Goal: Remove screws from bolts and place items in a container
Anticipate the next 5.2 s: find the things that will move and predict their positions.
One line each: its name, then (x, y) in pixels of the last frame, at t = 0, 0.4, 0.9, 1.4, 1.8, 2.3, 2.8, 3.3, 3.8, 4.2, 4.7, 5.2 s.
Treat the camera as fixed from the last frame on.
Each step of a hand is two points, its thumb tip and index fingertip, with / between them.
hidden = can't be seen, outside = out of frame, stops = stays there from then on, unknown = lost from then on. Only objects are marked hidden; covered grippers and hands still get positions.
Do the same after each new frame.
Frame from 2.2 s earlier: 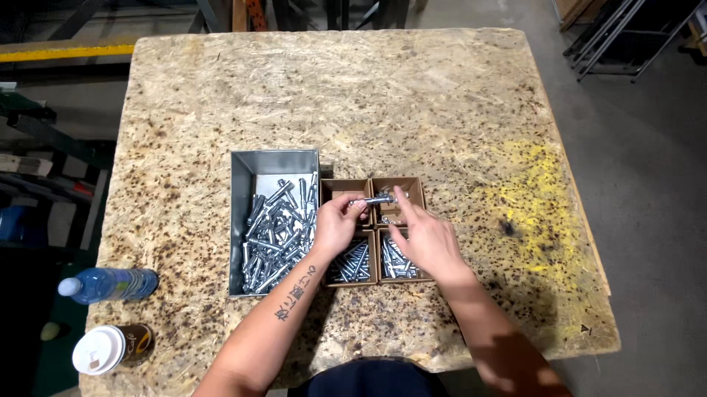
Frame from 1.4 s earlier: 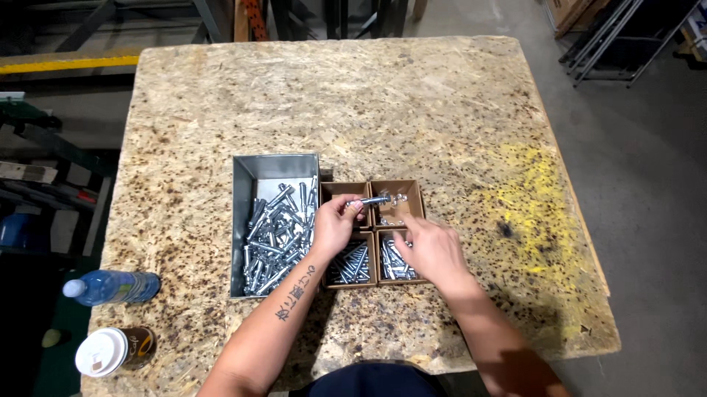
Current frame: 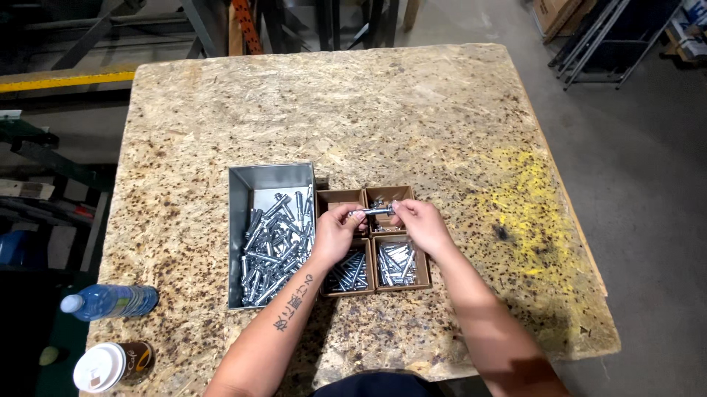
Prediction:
silver sleeve anchor bolt: (372, 212) (368, 208) (342, 239) hidden hidden hidden hidden hidden hidden hidden hidden hidden
silver sleeve anchor bolt: hidden hidden hidden hidden hidden (367, 240) (372, 225) (367, 206) (372, 212) (371, 208) (324, 217) (374, 256)
left hand: (362, 215)/(366, 211) (360, 215)/(364, 211) (322, 239)/(331, 237) (329, 267)/(316, 237) (273, 237)/(267, 231) (383, 253)/(369, 230) (370, 233)/(370, 228) (356, 213)/(359, 208) (364, 216)/(367, 212) (365, 212)/(369, 208) (325, 223)/(323, 221) (361, 265)/(361, 261)
right hand: (397, 211)/(389, 217) (405, 209)/(403, 192) (405, 244)/(401, 229) (413, 283)/(427, 237) (431, 278)/(437, 249) (368, 265)/(365, 250) (376, 240)/(385, 207) (382, 240)/(390, 246) (400, 210)/(395, 205) (397, 210)/(396, 194) (417, 223)/(417, 211) (394, 268)/(389, 257)

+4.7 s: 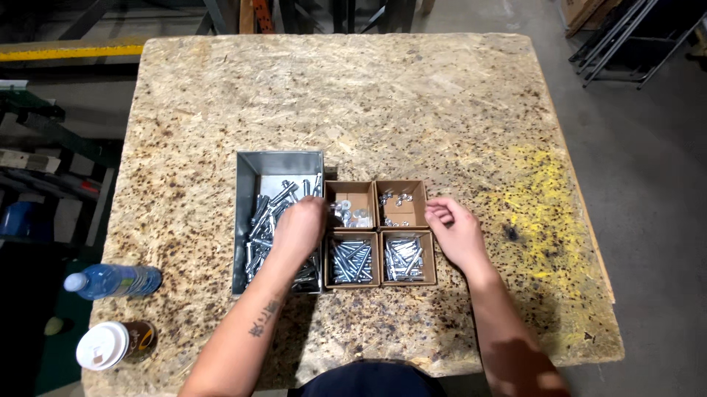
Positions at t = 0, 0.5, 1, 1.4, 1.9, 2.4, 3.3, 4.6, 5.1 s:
silver sleeve anchor bolt: (330, 207) (380, 250) hidden hidden hidden hidden hidden hidden hidden
silver sleeve anchor bolt: hidden hidden hidden hidden (334, 212) (373, 200) (380, 201) (371, 198) (376, 230)
left hand: (331, 213)/(329, 211) (367, 259)/(367, 255) (286, 237)/(269, 234) (272, 229)/(264, 226) (324, 216)/(323, 211) (366, 201)/(367, 198) (371, 201)/(372, 198) (361, 199)/(362, 196) (364, 234)/(362, 230)
right hand: (426, 219)/(426, 207) (400, 264)/(395, 253) (437, 275)/(446, 249) (441, 274)/(446, 252) (421, 254)/(421, 239) (407, 222)/(391, 203) (406, 202)/(401, 198) (406, 202)/(405, 193) (396, 240)/(395, 218)

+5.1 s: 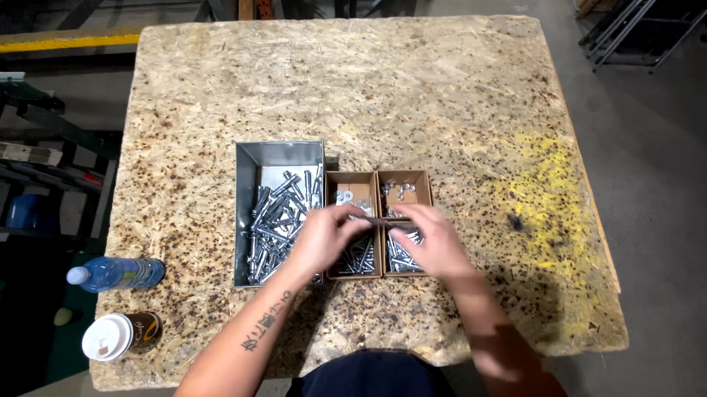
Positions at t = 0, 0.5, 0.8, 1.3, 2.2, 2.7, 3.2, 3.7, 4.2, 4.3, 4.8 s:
silver sleeve anchor bolt: hidden hidden hidden hidden (381, 207) (381, 194) (384, 192) (374, 189) (381, 224) (390, 238) hidden
left hand: (366, 226)/(364, 222) (331, 251)/(317, 220) (299, 225)/(288, 220) (305, 201)/(295, 209) (390, 213)/(390, 206) (379, 193)/(382, 197) (385, 188)/(386, 192) (375, 191)/(375, 195) (372, 222)/(365, 226) (391, 241)/(388, 241) (310, 232)/(299, 221)
right hand: (399, 231)/(397, 209) (430, 260)/(443, 226) (441, 264)/(454, 238) (452, 264)/(457, 244) (404, 195)/(397, 212) (408, 191)/(402, 187) (410, 186)/(405, 186) (416, 187)/(418, 175) (405, 237)/(403, 216) (394, 248)/(390, 231) (435, 264)/(446, 231)

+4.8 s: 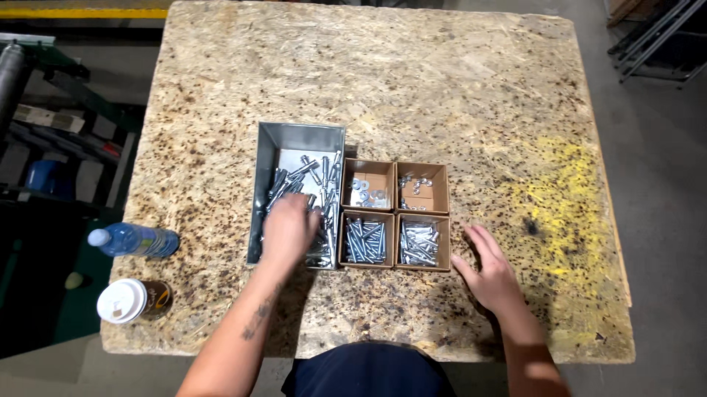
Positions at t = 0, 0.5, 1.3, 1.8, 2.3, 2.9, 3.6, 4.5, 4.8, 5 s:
silver sleeve anchor bolt: hidden hidden (404, 193) (397, 180) (399, 181) (400, 184) (396, 213) hidden hidden hidden
left hand: (326, 216)/(316, 205) (288, 179)/(285, 182) (391, 194)/(397, 197) (378, 180)/(383, 178) (379, 180)/(385, 179) (386, 183)/(391, 183) (382, 212)/(383, 210) (310, 194)/(303, 204) (324, 176)/(324, 181) (394, 206)/(394, 200)
right hand: (449, 259)/(462, 228) (459, 260)/(464, 239) (425, 183)/(428, 210) (429, 176)/(420, 186) (428, 179)/(421, 182) (430, 185)/(427, 176) (419, 230)/(421, 209) (459, 263)/(465, 242) (462, 258)/(464, 242) (431, 228)/(423, 237)

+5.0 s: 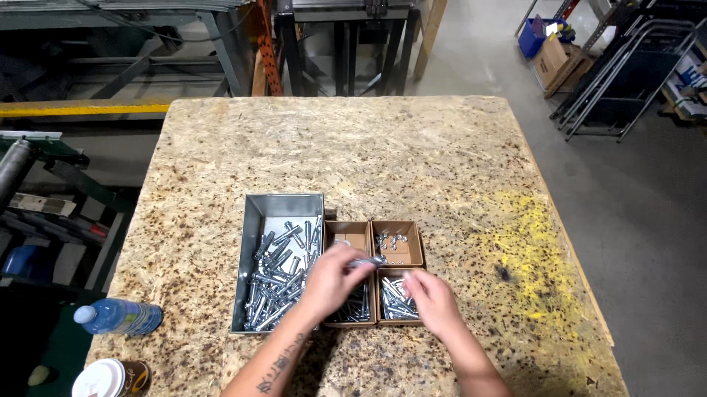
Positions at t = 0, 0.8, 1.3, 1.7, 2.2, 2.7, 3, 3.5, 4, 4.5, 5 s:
silver sleeve anchor bolt: (366, 261) (374, 243) (373, 235) (374, 240) (375, 240) (376, 239) (377, 238) (364, 235) (381, 277) hidden hidden
left hand: (368, 261)/(368, 256) (370, 246)/(374, 243) (368, 234)/(371, 231) (370, 241)/(373, 238) (370, 240)/(374, 237) (374, 239)/(377, 237) (374, 238)/(376, 237) (357, 238)/(360, 235) (382, 281)/(381, 275) (303, 282)/(300, 273) (284, 257)/(281, 258)
right hand: (406, 281)/(401, 289) (395, 238)/(398, 262) (397, 228)/(395, 249) (401, 239)/(395, 232) (398, 238)/(393, 238) (399, 243)/(394, 236) (403, 239)/(397, 234) (404, 251)/(398, 233) (386, 285)/(381, 275) (436, 299)/(448, 277) (443, 312)/(447, 290)

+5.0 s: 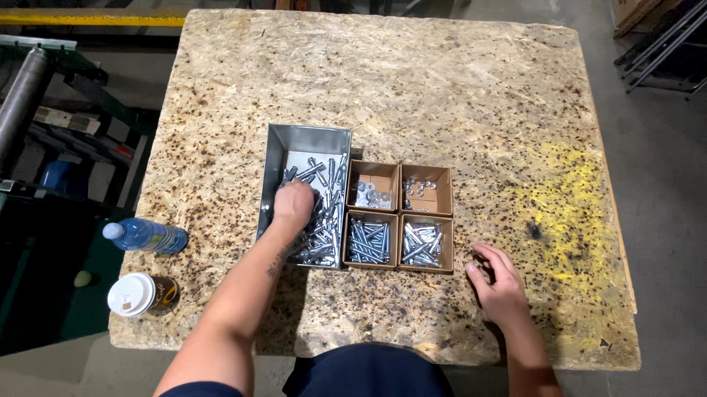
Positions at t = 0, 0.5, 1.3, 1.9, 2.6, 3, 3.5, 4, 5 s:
silver sleeve anchor bolt: hidden (377, 197) (402, 183) (401, 185) (403, 185) (401, 187) (357, 187) (401, 230) hidden
left hand: (304, 195)/(301, 196) (373, 200)/(374, 195) (396, 181)/(398, 181) (397, 184)/(400, 182) (397, 184)/(399, 183) (397, 184)/(399, 183) (356, 192)/(354, 191) (385, 234)/(391, 233) (320, 197)/(310, 199)
right hand: (466, 266)/(472, 245) (436, 221)/(426, 230) (434, 181)/(426, 180) (431, 184)/(423, 191) (425, 194)/(429, 175) (427, 191)/(426, 183) (447, 202)/(444, 196) (425, 245)/(421, 238) (469, 267)/(473, 251)

